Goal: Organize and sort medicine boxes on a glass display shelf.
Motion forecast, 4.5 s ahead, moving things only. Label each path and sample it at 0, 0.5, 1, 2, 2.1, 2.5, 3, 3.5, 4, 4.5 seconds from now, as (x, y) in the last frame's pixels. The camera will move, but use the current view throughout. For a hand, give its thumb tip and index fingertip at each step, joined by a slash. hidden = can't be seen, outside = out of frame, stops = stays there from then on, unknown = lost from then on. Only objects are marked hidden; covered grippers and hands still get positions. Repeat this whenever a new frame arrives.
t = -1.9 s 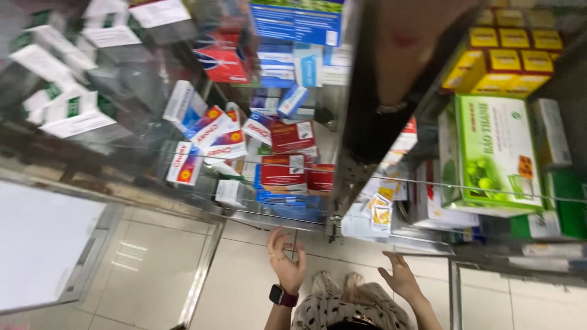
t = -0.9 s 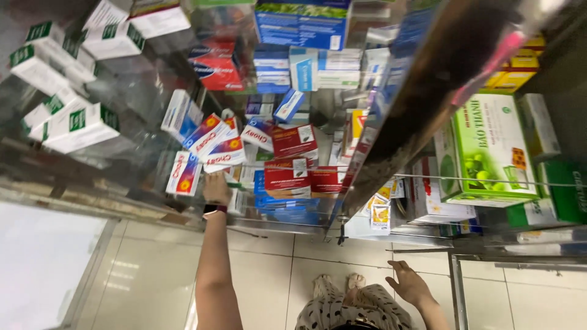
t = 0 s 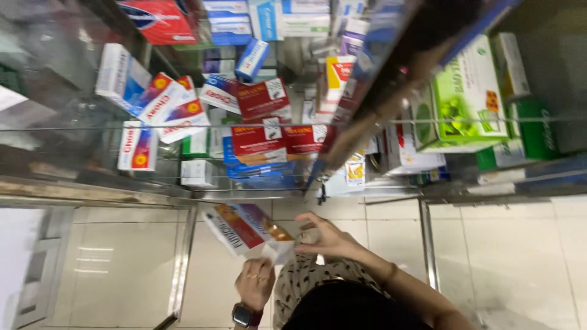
white medicine carton with open flaps: (249, 233) (302, 234) (326, 237) (319, 230) (316, 224) (319, 220) (327, 216) (325, 215) (310, 224) (320, 223)
yellow and white sachet: (355, 172) (355, 172) (355, 172) (359, 167) (363, 168) (335, 220) (315, 229) (307, 228) (293, 238) (300, 236)
left hand: (270, 264)/(270, 262) (338, 255)/(325, 242) (298, 237)/(287, 222) (287, 229)/(285, 230) (286, 226)/(283, 229) (293, 220)/(290, 222) (296, 220)/(292, 220) (295, 221)/(289, 220) (281, 224)/(278, 229) (291, 223)/(284, 227)
right hand: (298, 246)/(297, 217) (335, 229)/(337, 229) (359, 223)/(353, 227) (356, 173)/(373, 158) (363, 169)/(369, 166) (346, 222)/(348, 215) (326, 226)/(324, 221) (317, 226)/(322, 218) (355, 188)/(351, 186) (347, 184)/(349, 159)

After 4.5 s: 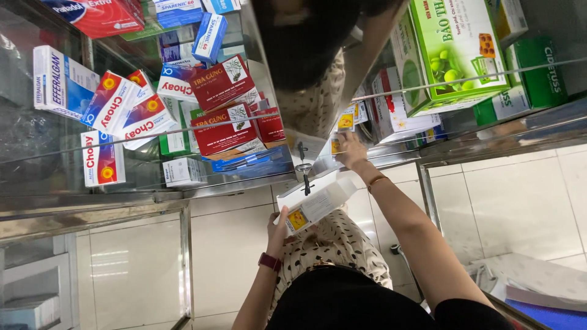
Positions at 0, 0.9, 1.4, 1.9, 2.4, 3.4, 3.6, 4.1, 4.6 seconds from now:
white medicine carton with open flaps: (315, 204) (318, 201) (319, 198) (310, 194) (313, 197) (313, 190) (314, 191) (317, 187) (320, 187)
yellow and white sachet: (338, 146) (335, 206) (317, 214) (305, 215) (306, 215) (315, 211) (316, 211) (317, 204) (323, 201)
yellow and white sachet: (346, 120) (346, 120) (346, 120) (346, 120) (346, 120) (346, 120) (346, 120) (356, 144) (339, 176)
yellow and white sachet: hidden hidden hidden (313, 140) (335, 174) (329, 181) (329, 182) (331, 181) hidden
left hand: (284, 209)/(280, 213) (289, 207)/(284, 210) (289, 208)/(289, 207) (283, 209)/(280, 212) (291, 208)/(286, 209) (290, 209)/(278, 212) (289, 209)/(274, 212) (290, 206)/(289, 207) (295, 201)/(290, 203)
right hand: (337, 160)/(336, 134) (348, 194)/(350, 192) (316, 207)/(318, 207) (310, 134)/(311, 135) (346, 175)/(347, 178) (345, 139)/(346, 137) (338, 131)/(339, 135) (366, 152)/(367, 153) (344, 165)/(345, 164)

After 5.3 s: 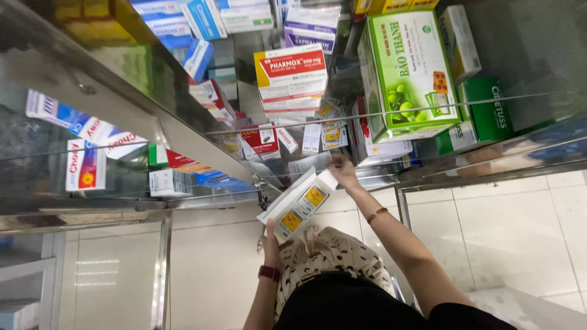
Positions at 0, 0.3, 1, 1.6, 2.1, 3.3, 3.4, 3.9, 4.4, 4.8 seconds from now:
yellow and white sachet: (333, 137) (335, 136) (340, 164) (287, 218) (285, 220) (287, 219) (286, 219) (288, 218) (289, 222) (289, 223)
yellow and white sachet: (312, 138) (312, 138) (312, 138) (312, 138) (312, 138) (308, 132) (306, 130) (290, 140) stops
yellow and white sachet: hidden hidden hidden hidden hidden hidden hidden hidden (318, 127) (324, 181)
right hand: (328, 165)/(331, 158) (331, 137)/(331, 141) (357, 170)/(355, 176) (293, 212)/(300, 217) (301, 206)/(300, 203) (306, 140)/(317, 149) (302, 140)/(317, 132) (323, 123)/(323, 106) (327, 122)/(330, 120) (328, 177)/(337, 180)

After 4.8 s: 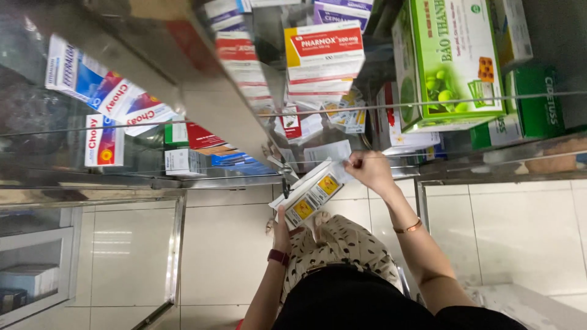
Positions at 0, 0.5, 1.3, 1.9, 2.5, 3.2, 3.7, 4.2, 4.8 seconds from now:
yellow and white sachet: (340, 170) (320, 179) (298, 206) (300, 206) (300, 206) hidden hidden hidden hidden
yellow and white sachet: hidden hidden (352, 119) (352, 119) (344, 132) (293, 211) (297, 206) (297, 203) (297, 209)
yellow and white sachet: hidden hidden hidden hidden hidden (351, 120) (351, 120) (351, 112) (353, 144)
right hand: (345, 165)/(354, 169) (324, 179)/(315, 174) (296, 214)/(304, 214) (350, 126)/(347, 127) (351, 139)/(353, 138) (293, 209)/(287, 208) (335, 166)/(329, 168) (350, 120)/(346, 122) (360, 155)/(363, 159)

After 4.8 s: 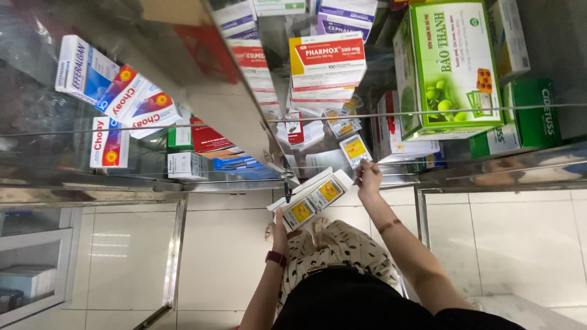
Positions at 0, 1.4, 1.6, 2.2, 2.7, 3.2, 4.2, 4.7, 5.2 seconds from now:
white medicine carton with open flaps: (311, 198) (306, 196) (306, 196) (307, 195) (307, 195) (294, 209) (296, 198) stops
yellow and white sachet: (355, 150) (298, 210) (298, 211) (296, 209) (296, 208) (286, 219) (285, 212) hidden hidden
yellow and white sachet: hidden hidden hidden hidden hidden (341, 174) (318, 208) (283, 214) (287, 212)
yellow and white sachet: hidden hidden hidden hidden hidden (353, 145) (336, 153) stops
left hand: (278, 210)/(283, 210) (275, 208)/(278, 209) (276, 209)/(279, 210) (273, 206)/(277, 205) (275, 206)/(276, 207) (264, 219)/(266, 217) (265, 214)/(268, 210) (262, 215)/(269, 216) (262, 213)/(276, 213)
right hand: (362, 162)/(365, 165) (314, 204)/(315, 204) (320, 194)/(311, 197) (352, 127)/(331, 103) (340, 115)/(339, 114) (345, 188)/(334, 152) (316, 205)/(315, 203) (279, 231)/(292, 230) (342, 159)/(343, 160)

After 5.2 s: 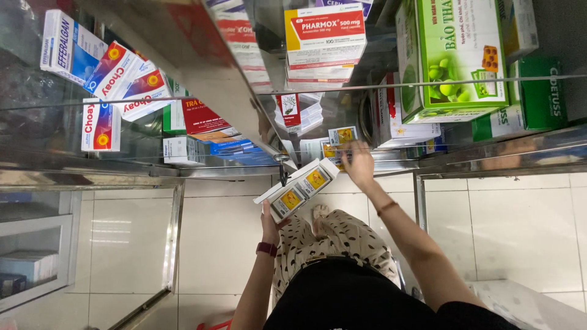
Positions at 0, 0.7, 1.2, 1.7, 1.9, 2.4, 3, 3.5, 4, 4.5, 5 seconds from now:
yellow and white sachet: (342, 150) (341, 149) (320, 189) (313, 181) (311, 181) (313, 184) (316, 180) stops
yellow and white sachet: (328, 150) (328, 150) (328, 150) (328, 150) (328, 150) (328, 150) (323, 139) (322, 132) stops
yellow and white sachet: (341, 165) (341, 165) (341, 165) (341, 165) (341, 165) (341, 165) (337, 160) (346, 169) (287, 201) (291, 198) (291, 198)
right hand: (346, 148)/(347, 148) (343, 151)/(348, 149) (320, 196)/(319, 194) (313, 183)/(304, 182) (319, 184)/(321, 186) (309, 190)/(311, 186) (340, 154)/(340, 138) (351, 171)/(354, 174) (304, 226)/(283, 199) (356, 152)/(343, 161) (329, 143)/(315, 131)

